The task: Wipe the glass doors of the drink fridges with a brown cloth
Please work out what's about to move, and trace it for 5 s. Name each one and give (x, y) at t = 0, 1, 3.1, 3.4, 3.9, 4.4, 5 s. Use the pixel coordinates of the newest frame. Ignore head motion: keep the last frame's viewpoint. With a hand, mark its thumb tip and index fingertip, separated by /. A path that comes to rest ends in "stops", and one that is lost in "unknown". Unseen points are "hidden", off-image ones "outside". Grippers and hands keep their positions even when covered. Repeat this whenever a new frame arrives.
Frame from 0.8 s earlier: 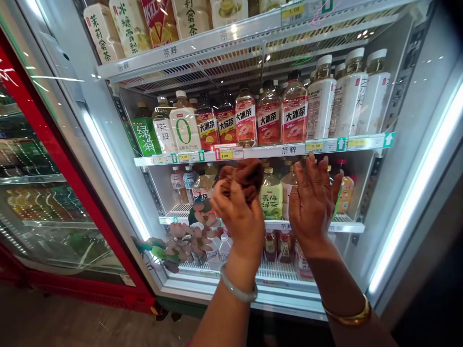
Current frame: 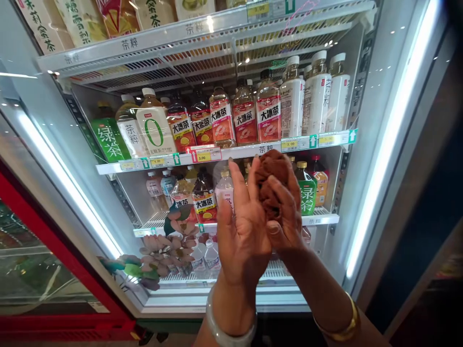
brown cloth: (272, 179) (306, 175) (358, 170) (314, 180) (388, 185) (398, 197) (377, 187)
left hand: (255, 200)/(250, 159) (243, 198)/(240, 171) (277, 205)/(266, 178) (277, 206)/(266, 178) (276, 212)/(274, 186) (287, 215)/(287, 190) (330, 235)/(337, 208)
right hand: (275, 221)/(271, 177) (292, 186)/(299, 171) (340, 184)/(360, 163) (307, 191)/(317, 173) (365, 195)/(399, 174) (384, 202)/(414, 186) (377, 198)/(389, 180)

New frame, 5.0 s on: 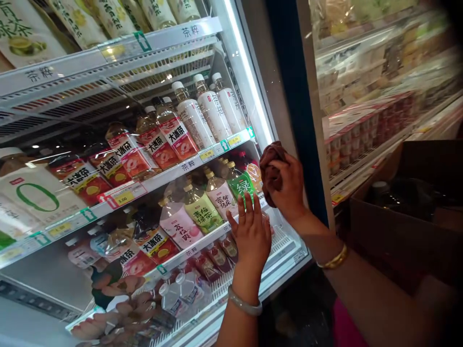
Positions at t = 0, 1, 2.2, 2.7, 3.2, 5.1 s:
brown cloth: (272, 168) (266, 195) (264, 200) (265, 196) (252, 204) (193, 268)
left hand: (263, 217)/(255, 195) (254, 225)/(249, 203) (223, 250)/(214, 232) (220, 250)/(208, 229) (211, 255)/(196, 235) (173, 278)/(153, 258)
right hand: (276, 175)/(275, 161) (268, 206)/(266, 194) (262, 206)/(261, 191) (258, 207)/(259, 193) (248, 217)/(247, 203) (192, 286)/(183, 279)

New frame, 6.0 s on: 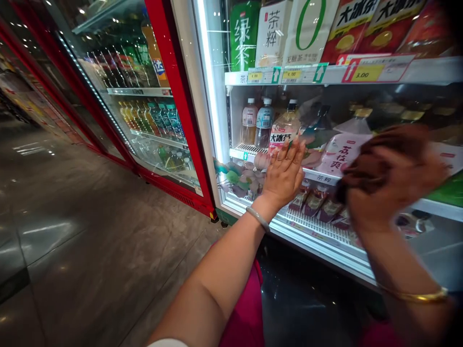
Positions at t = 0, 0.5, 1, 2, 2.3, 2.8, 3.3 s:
brown cloth: (378, 162) (334, 143) (303, 149) (258, 162) (257, 125) (294, 142) (352, 162)
left hand: (299, 168)/(303, 145) (295, 168)/(300, 144) (278, 159)/(278, 138) (243, 150)/(237, 130) (240, 151)/(235, 131) (258, 155)/(250, 134) (296, 177)/(299, 151)
right hand: (336, 185)/(346, 168) (320, 161)/(320, 145) (287, 167)/(282, 155) (257, 171)/(252, 170) (250, 144)/(246, 138) (280, 161)/(278, 154) (329, 177)/(331, 167)

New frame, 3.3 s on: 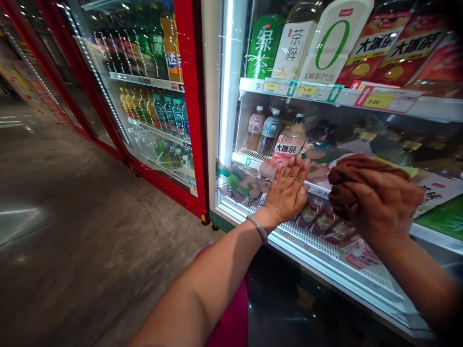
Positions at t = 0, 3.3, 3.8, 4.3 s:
brown cloth: (358, 180) outside outside outside
left hand: (300, 189)/(306, 164) (411, 255)/(460, 236) (401, 253)/(449, 237) (403, 253)/(454, 238)
right hand: (333, 192)/(337, 183) outside outside (445, 268)/(455, 262)

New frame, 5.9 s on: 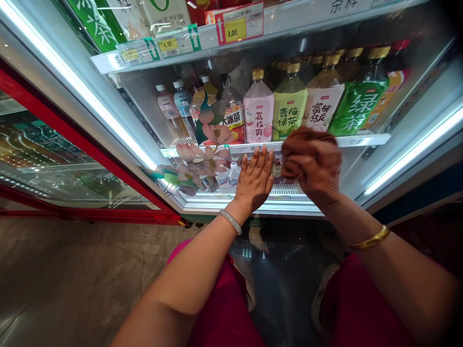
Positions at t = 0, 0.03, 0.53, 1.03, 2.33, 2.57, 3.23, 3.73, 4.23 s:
brown cloth: (304, 150) (313, 143) (299, 132) hidden (257, 176) (285, 161) (290, 191) (309, 186) (328, 182)
left hand: (268, 176)/(271, 153) (266, 175)/(269, 152) (249, 173)/(247, 149) (238, 174)/(237, 151) (246, 191)/(246, 172) (252, 190)/(254, 169) (270, 194)/(273, 174) (295, 193)/(294, 171) (316, 194)/(315, 169)
right hand: (288, 163)/(290, 156) (290, 160)/(292, 152) (274, 156)/(277, 146) unknown

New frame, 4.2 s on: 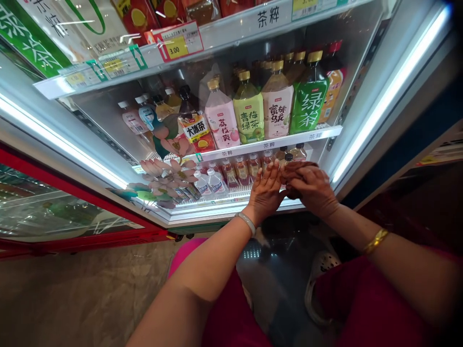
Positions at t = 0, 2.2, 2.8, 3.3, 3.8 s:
brown cloth: (295, 177) hidden (393, 92) (385, 104) (387, 84)
left hand: (287, 190)/(282, 166) (288, 185)/(285, 160) (273, 145)/(270, 109) (276, 130)/(264, 90) (274, 132)/(264, 96)

